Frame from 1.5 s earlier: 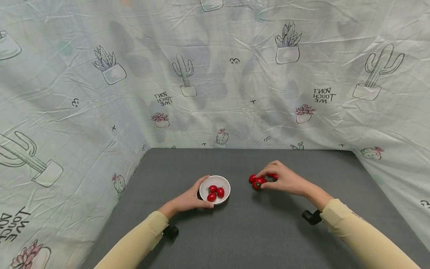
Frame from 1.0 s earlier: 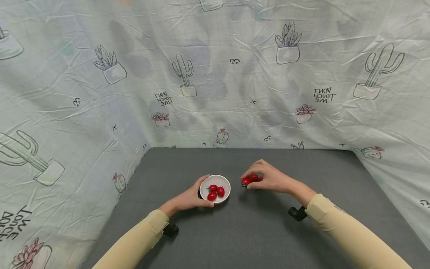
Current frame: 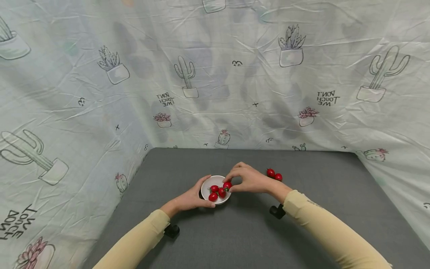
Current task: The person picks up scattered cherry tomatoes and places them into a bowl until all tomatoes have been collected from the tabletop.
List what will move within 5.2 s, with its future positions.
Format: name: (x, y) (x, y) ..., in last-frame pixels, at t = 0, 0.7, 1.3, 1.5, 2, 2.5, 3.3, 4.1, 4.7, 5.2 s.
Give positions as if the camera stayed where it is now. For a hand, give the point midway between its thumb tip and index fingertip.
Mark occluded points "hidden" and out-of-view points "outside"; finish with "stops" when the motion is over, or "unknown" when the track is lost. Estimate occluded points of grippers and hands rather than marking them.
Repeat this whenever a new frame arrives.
right hand: (224, 188) (218, 192) (219, 192) (219, 192) (228, 185) (245, 177) (268, 165) (277, 167) (276, 173) (277, 177)

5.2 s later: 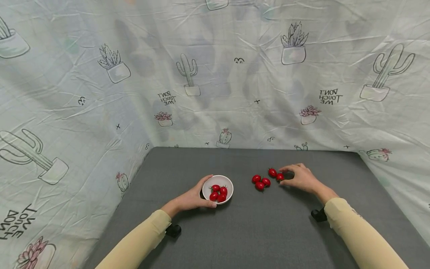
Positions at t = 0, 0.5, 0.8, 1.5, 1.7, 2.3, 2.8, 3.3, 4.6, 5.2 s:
red cherry tomato: (280, 177) (280, 178) (280, 177) (280, 176) (281, 175) (284, 174) (280, 171) (268, 172) (233, 174) (225, 178)
right hand: (279, 177) (279, 178) (280, 178) (279, 177) (280, 177) (283, 176) (279, 173) (266, 175) (231, 176) (223, 180)

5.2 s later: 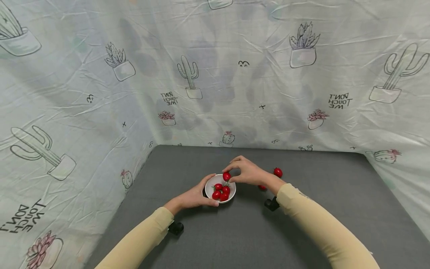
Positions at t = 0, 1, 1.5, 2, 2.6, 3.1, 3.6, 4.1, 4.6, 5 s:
right hand: (224, 178) (226, 178) (239, 171) (260, 165) (273, 164) (277, 168) (278, 171) stops

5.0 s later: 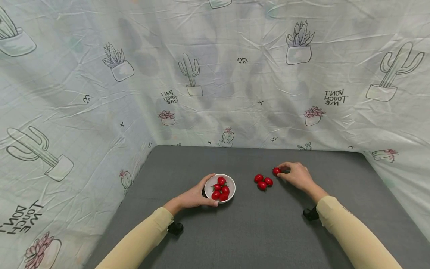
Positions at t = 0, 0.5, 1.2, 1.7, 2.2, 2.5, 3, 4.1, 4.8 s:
red cherry tomato: (277, 171) (277, 168) (264, 164) (251, 165) (239, 168) (232, 171) (222, 178) (212, 190) (212, 190)
right hand: (277, 172) (276, 169) (263, 165) (250, 166) (238, 169) (231, 173) (221, 179) (216, 182) (217, 182)

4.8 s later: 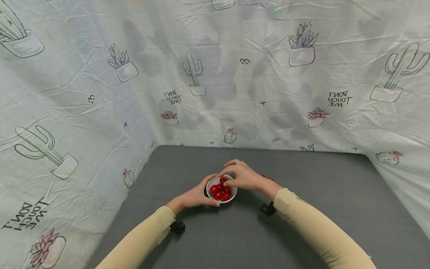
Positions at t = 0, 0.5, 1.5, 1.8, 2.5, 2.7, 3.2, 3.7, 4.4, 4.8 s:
right hand: (219, 182) (232, 174) (261, 169) (267, 171) (272, 182) (272, 183) (271, 185) (271, 184) stops

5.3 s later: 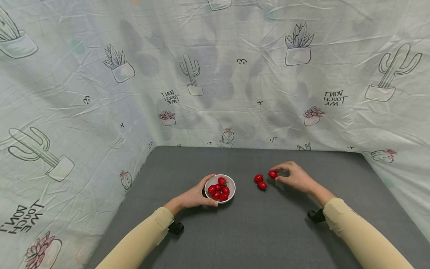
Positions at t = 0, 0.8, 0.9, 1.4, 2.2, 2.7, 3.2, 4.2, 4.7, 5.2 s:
red cherry tomato: (273, 174) (261, 169) (258, 169) (246, 169) (230, 176) (224, 181) (223, 184) (221, 189) stops
right hand: (273, 176) (261, 170) (258, 170) (245, 170) (229, 178) (223, 183) (222, 185) (228, 179) (239, 173) (250, 170)

